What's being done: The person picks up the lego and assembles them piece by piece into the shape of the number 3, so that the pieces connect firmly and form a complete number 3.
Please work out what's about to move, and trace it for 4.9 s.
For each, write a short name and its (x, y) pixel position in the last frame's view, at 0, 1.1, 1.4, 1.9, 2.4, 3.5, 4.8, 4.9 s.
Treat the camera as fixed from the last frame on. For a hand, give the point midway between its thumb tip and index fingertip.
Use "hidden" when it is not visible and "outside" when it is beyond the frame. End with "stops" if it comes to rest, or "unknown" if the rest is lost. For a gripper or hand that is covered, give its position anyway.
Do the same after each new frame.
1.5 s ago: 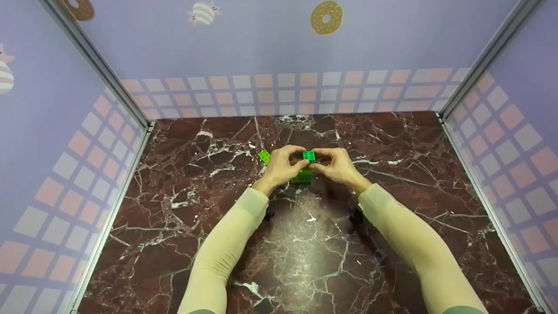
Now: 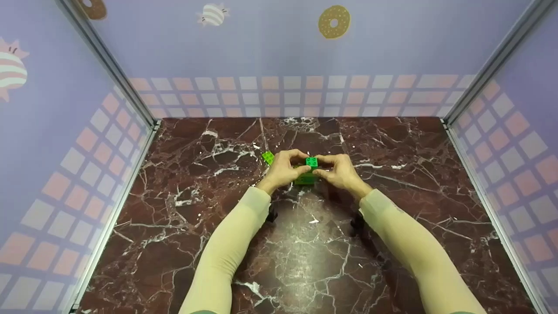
left hand: (306, 160) (307, 160) (307, 160) (292, 152) (275, 148) (272, 155) stops

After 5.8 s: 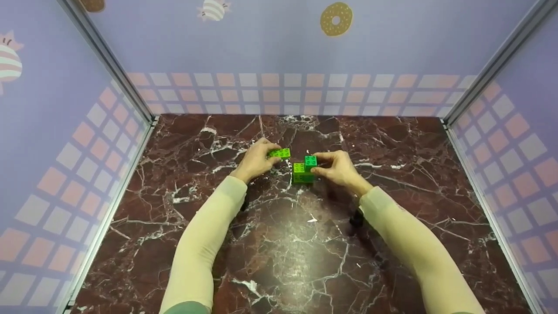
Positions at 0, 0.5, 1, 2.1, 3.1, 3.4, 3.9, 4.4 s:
flat lime green lego plate: (280, 154) (285, 152) (294, 152) (305, 157) stops
left hand: (278, 150) (283, 149) (291, 149) (303, 154) stops

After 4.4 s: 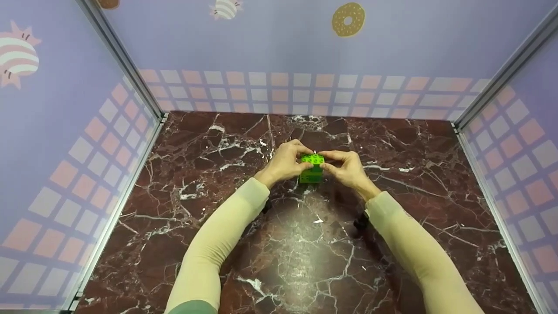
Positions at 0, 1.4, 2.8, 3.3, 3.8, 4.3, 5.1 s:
left hand: (310, 156) (302, 163) (301, 161) (301, 160) (302, 160) (301, 161) (301, 165)
right hand: (317, 156) (318, 165) (317, 162) (318, 161) (318, 160) (317, 160) (314, 167)

